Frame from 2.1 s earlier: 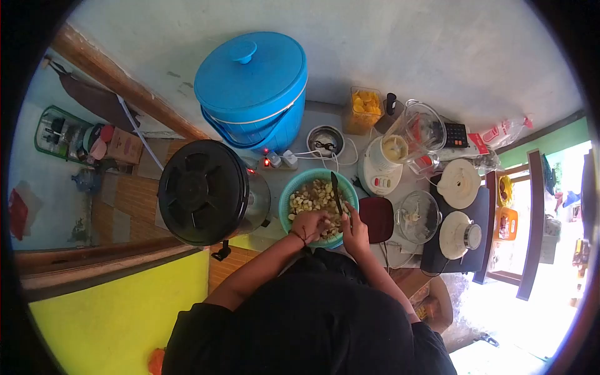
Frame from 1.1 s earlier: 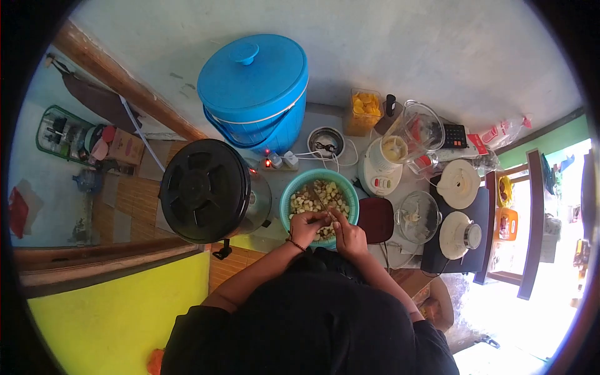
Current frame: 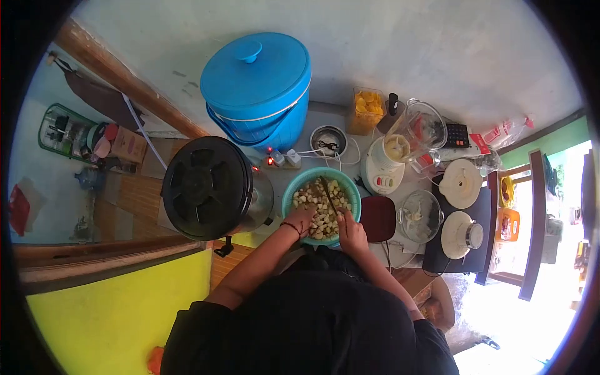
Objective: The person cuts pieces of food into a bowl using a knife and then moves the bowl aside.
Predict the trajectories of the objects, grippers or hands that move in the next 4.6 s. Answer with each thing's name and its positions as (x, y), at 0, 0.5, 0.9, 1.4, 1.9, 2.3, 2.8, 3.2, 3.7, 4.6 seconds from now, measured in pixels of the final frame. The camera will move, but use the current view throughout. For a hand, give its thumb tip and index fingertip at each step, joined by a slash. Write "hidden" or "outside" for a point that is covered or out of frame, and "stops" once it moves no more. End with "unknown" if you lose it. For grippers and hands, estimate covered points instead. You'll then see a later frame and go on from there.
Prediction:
black kitchen knife: (332, 203) (335, 201) (338, 200) (331, 202) (333, 204) (331, 195) (337, 192) (326, 203) (328, 203) (338, 193)
left hand: (308, 220)/(311, 211) (320, 231)/(319, 225) (329, 224)/(328, 215) (324, 211)/(325, 207) (330, 214)/(332, 210) (326, 215)/(331, 213) (320, 212)/(325, 207) (323, 213)/(325, 209) (326, 221)/(329, 217) (331, 231)/(333, 210)

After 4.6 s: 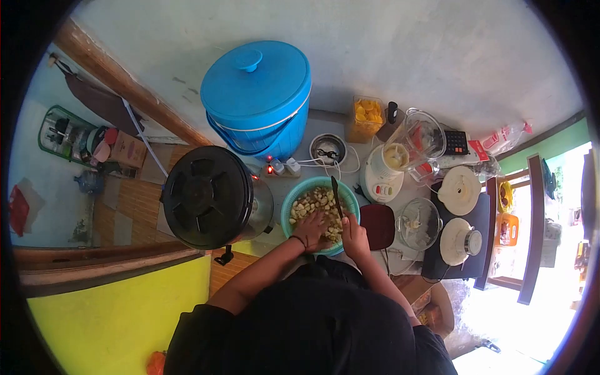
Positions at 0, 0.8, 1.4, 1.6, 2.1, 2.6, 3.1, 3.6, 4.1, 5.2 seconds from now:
black kitchen knife: (337, 202) (342, 204) (343, 205) (341, 206) (343, 208) (330, 213) (330, 216) (325, 216) (336, 208) (327, 217)
left hand: (330, 239)/(332, 218) (310, 218)/(310, 200) (322, 226)/(325, 209) (322, 231)/(327, 228) (331, 226)/(334, 223) (328, 223)/(328, 220) (328, 225)/(328, 224) (322, 227)/(321, 225) (312, 221)/(320, 210) (324, 224)/(325, 220)
right hand: (346, 219)/(345, 221) (348, 218)/(346, 226) (349, 219)/(348, 227) (348, 220)/(346, 228) (349, 224)/(347, 229) (339, 229)/(336, 216) (334, 230)/(336, 222) (337, 229)/(339, 226) (345, 220)/(345, 220) (337, 233)/(334, 217)

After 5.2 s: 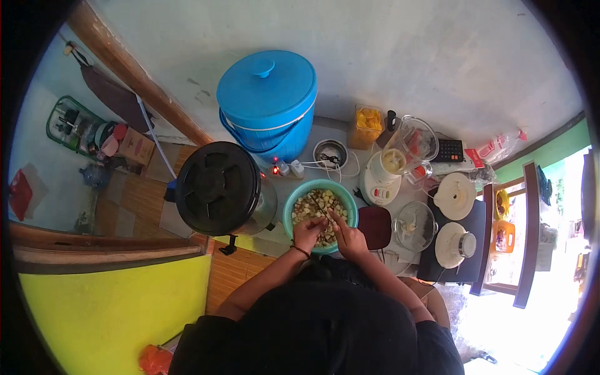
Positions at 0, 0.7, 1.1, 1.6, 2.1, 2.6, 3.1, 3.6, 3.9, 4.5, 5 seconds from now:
black kitchen knife: (327, 213) (327, 216) (330, 212) (325, 215) (326, 214) (331, 209) (337, 209) (339, 210) (336, 210) (341, 204) (345, 204)
pale chopped vegetable pieces: (319, 208) (319, 208) (319, 208) (319, 208) (319, 208) (318, 215) (319, 216) (320, 219) (320, 214) (320, 214) (324, 219)
left hand: (324, 220)/(325, 217) (323, 227)/(320, 227) (313, 222)/(312, 218) (320, 225)/(321, 221) (321, 229)/(322, 224) (317, 245)/(313, 223) (316, 228)/(315, 225) (314, 225)/(312, 213) (322, 247)/(321, 216) (325, 240)/(330, 226) (314, 224)/(309, 211)
right hand: (335, 228)/(334, 213) (335, 227)/(337, 223) (338, 225)/(338, 217) (334, 225)/(331, 216) (332, 224)/(336, 223) (339, 223)/(340, 220) (344, 223)/(345, 226) (345, 225)/(345, 230) (342, 224)/(343, 228) (349, 219)/(349, 221) (350, 218)/(349, 223)

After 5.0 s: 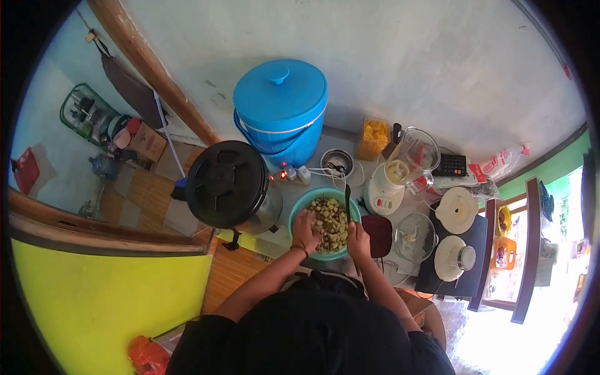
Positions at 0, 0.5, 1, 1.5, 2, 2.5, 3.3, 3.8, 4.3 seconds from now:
black kitchen knife: (348, 210) (344, 210) (344, 210) (341, 213) (341, 210) (331, 216) (326, 218) (326, 222) (336, 210)
left hand: (317, 228)/(313, 215) (312, 222)/(310, 212) (312, 221)/(311, 214) (323, 220)/(322, 212) (326, 222)/(326, 218) (330, 227)/(330, 227) (327, 229)/(327, 228) (332, 232)/(332, 233) (324, 229)/(322, 227)
right hand: (351, 224)/(351, 229) (350, 224)/(350, 228) (350, 223)/(349, 228) (348, 226)/(348, 228) (349, 223)/(347, 223) (341, 227)/(338, 219) (337, 229)/(333, 220) (336, 232)/(337, 230) (344, 224)/(343, 221)

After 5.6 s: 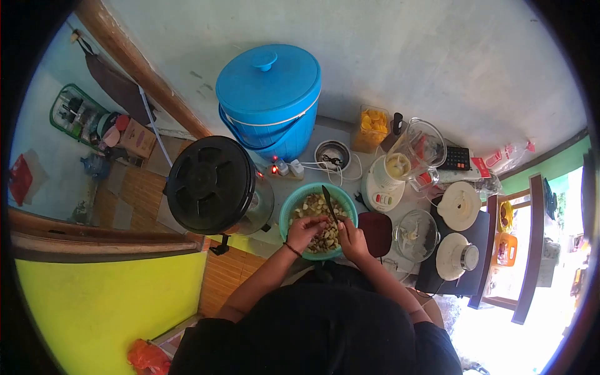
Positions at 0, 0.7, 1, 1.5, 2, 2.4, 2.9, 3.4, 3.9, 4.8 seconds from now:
black kitchen knife: (332, 211) (327, 215) (324, 214) (334, 199) (364, 208) (363, 204) stops
left hand: (323, 224)/(325, 217) (325, 224)/(324, 222) (325, 227)/(325, 227) (320, 233)/(318, 224) (317, 232)/(323, 213) (313, 211)/(300, 203) (297, 200)/(308, 204) (302, 199)/(297, 206) (313, 203)/(318, 207) (294, 201)/(307, 210)
right hand: (340, 225)/(339, 219) (335, 231)/(334, 215) (334, 227)/(335, 221) (341, 211)/(341, 216) (362, 228)/(371, 208) (361, 232)/(370, 214) (334, 220)/(340, 205) (328, 200)/(333, 201) (328, 204)/(323, 204) (337, 211)/(331, 214)

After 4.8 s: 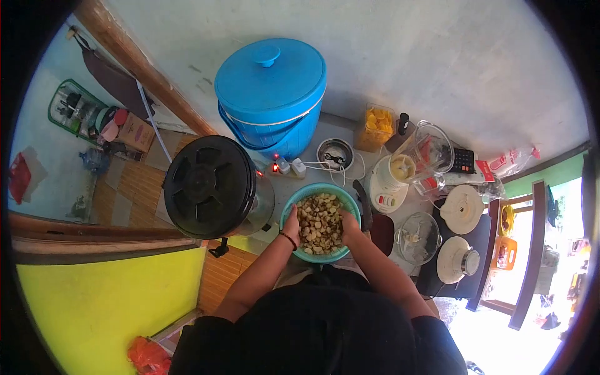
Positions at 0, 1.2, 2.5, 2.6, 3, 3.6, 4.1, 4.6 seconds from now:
black kitchen knife: (366, 204) (366, 204) (344, 207) (338, 213) (326, 222) (324, 228) (332, 224) (333, 219)
left hand: (295, 202)/(308, 210) (326, 233)/(320, 217) (325, 230)/(325, 221) (323, 228)/(325, 220) (324, 230)/(326, 224) (328, 238)/(329, 237) (323, 231)/(318, 225) (326, 227)/(329, 223)
right hand: (339, 211)/(332, 214) (338, 227)/(335, 219) (351, 230)/(350, 220) (346, 231)/(344, 221) (338, 238)/(334, 223) (334, 238)/(335, 236) (339, 232)/(339, 227) (343, 231)/(339, 222)

